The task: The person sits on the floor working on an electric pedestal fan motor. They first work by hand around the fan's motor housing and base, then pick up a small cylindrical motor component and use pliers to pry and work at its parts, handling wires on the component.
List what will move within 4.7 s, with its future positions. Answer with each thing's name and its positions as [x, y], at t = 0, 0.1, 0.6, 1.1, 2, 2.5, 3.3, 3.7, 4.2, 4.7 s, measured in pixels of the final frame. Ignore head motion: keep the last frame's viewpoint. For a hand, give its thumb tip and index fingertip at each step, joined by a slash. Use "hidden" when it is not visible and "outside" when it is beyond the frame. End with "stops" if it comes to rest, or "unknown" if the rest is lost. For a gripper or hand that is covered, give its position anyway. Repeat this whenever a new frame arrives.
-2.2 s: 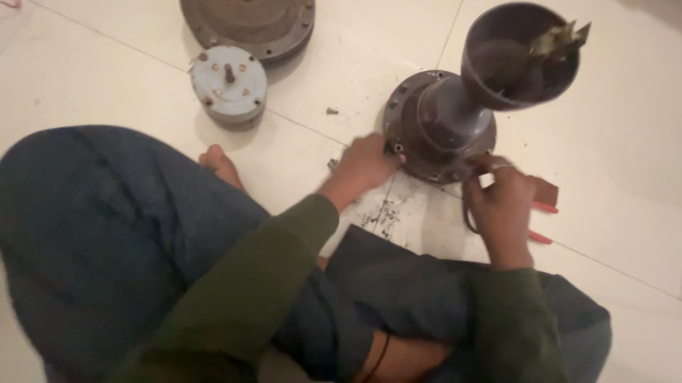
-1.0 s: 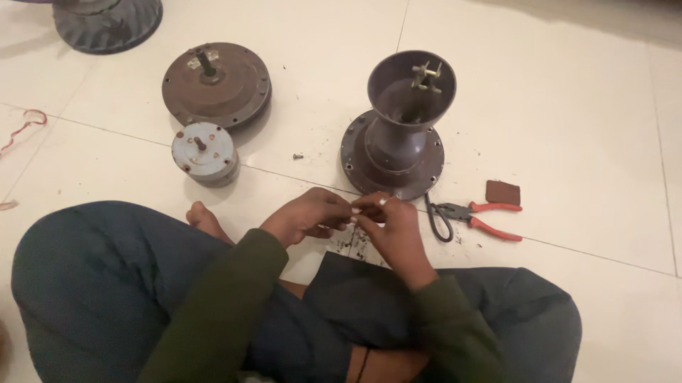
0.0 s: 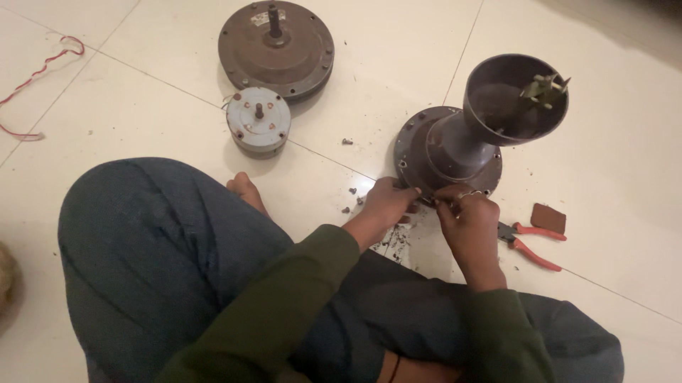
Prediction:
left hand: [417, 190]/[410, 190] [417, 190]/[410, 190] [360, 140]/[354, 123] [392, 193]/[391, 187] [395, 152]/[391, 160] [405, 159]/[398, 159] [348, 183]/[351, 177] [353, 201]/[354, 190] [362, 196]/[361, 192] [364, 202]/[367, 204]
right hand: [439, 203]/[439, 194] [437, 200]/[436, 192] [437, 205]/[432, 197] [431, 210]/[435, 187] [526, 189]/[534, 186] [469, 203]/[477, 198] [472, 213]/[471, 204] [471, 213]/[472, 201] [377, 235]/[378, 222] [378, 215]/[383, 210]

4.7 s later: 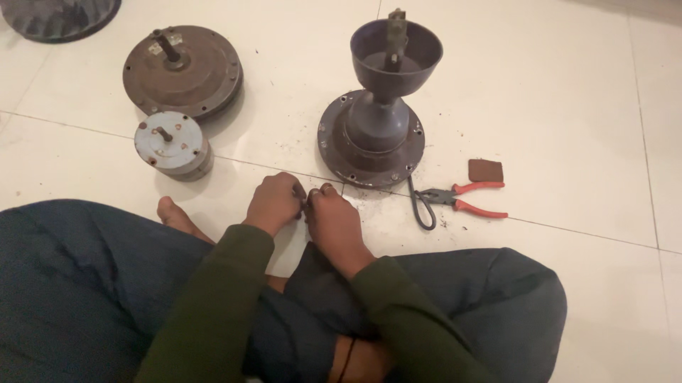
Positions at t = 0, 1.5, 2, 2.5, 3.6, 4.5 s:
left hand: [298, 199]/[302, 201] [325, 164]/[324, 166] [338, 91]/[340, 90] [341, 95]/[340, 96] [274, 207]/[283, 192] [341, 176]/[342, 168]
right hand: [309, 209]/[314, 203] [419, 133]/[421, 126] [420, 138]/[426, 132] [420, 139]/[423, 136] [444, 143]/[453, 133] [423, 178]/[424, 175]

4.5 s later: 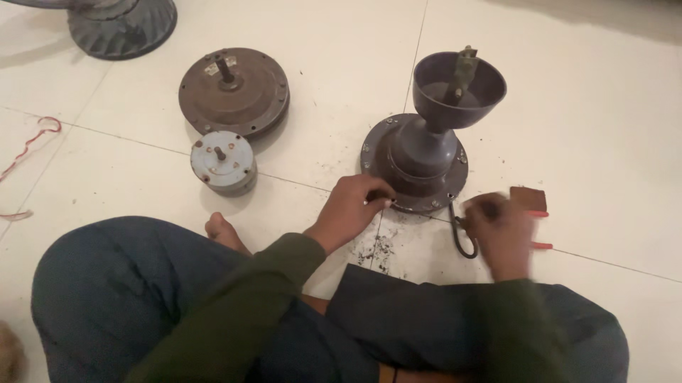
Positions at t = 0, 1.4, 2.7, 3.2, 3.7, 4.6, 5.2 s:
left hand: [388, 202]/[389, 194] [388, 201]/[386, 192] [372, 185]/[373, 171] [380, 195]/[373, 191] [388, 195]/[378, 193] [389, 190]/[376, 190] [388, 189]/[377, 190]
right hand: [469, 207]/[469, 204] [450, 201]/[445, 197] [422, 213]/[426, 205] [405, 212]/[401, 203] [401, 208]/[403, 204] [421, 204]/[418, 189] [405, 209]/[401, 185]

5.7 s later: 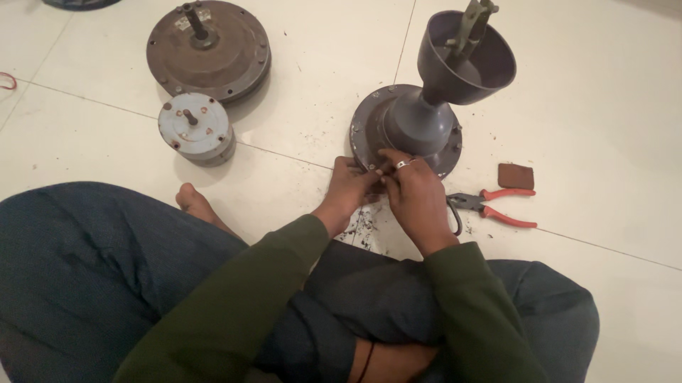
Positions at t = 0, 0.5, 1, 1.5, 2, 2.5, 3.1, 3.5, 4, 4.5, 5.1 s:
right hand: [389, 176]/[383, 150] [394, 179]/[382, 157] [402, 171]/[398, 163] [390, 180]/[384, 173] [395, 176]/[389, 170] [393, 181]/[384, 176] [398, 183]/[393, 174] [399, 179]/[387, 169] [394, 181]/[386, 156] [391, 181]/[388, 146] [388, 184]/[393, 149]

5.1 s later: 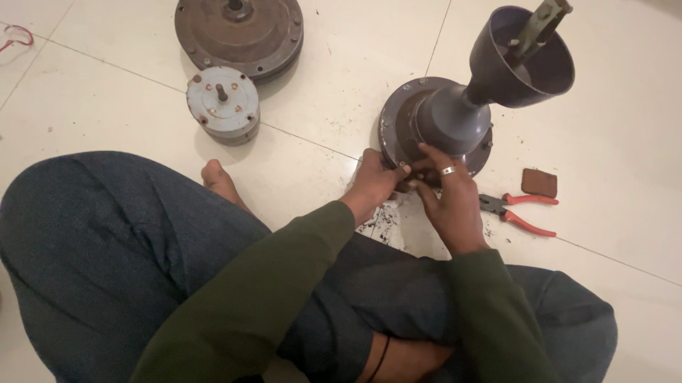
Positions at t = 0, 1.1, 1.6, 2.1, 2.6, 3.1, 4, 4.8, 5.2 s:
left hand: [407, 166]/[390, 161] [406, 166]/[390, 162] [408, 169]/[394, 164] [407, 166]/[392, 163] [407, 167]/[393, 164] [407, 167]/[393, 165] [408, 168]/[397, 166] [393, 153]/[384, 153] [387, 151]/[382, 148]
right hand: [414, 182]/[424, 147] [419, 181]/[428, 154] [419, 179]/[434, 158] [422, 182]/[426, 166] [421, 175]/[434, 165] [419, 172]/[438, 163] [421, 176]/[436, 161] [476, 163]/[483, 164] [477, 173]/[480, 162]

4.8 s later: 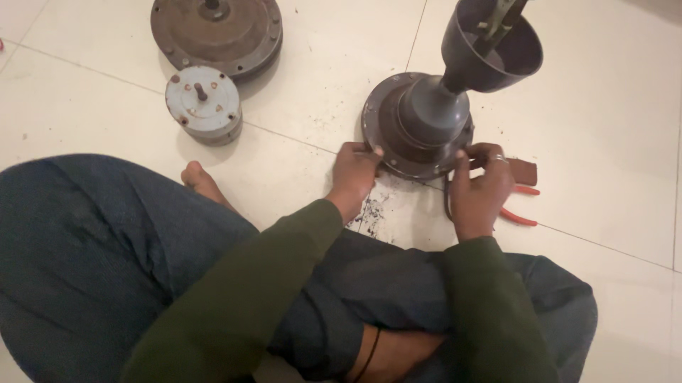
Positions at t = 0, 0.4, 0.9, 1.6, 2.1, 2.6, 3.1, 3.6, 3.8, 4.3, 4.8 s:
left hand: [378, 148]/[369, 148] [372, 146]/[367, 144] [372, 144]/[367, 144] [371, 145]/[366, 144] [377, 143]/[366, 142] [378, 135]/[366, 135] stops
right hand: [458, 154]/[465, 154] [459, 165]/[463, 154] [432, 178]/[432, 160] [425, 176]/[435, 157] [422, 174]/[432, 158] [419, 175]/[426, 164] [417, 179]/[414, 168] [445, 174]/[445, 165] [427, 180]/[426, 171] [425, 173]/[420, 170] [423, 172]/[423, 169]

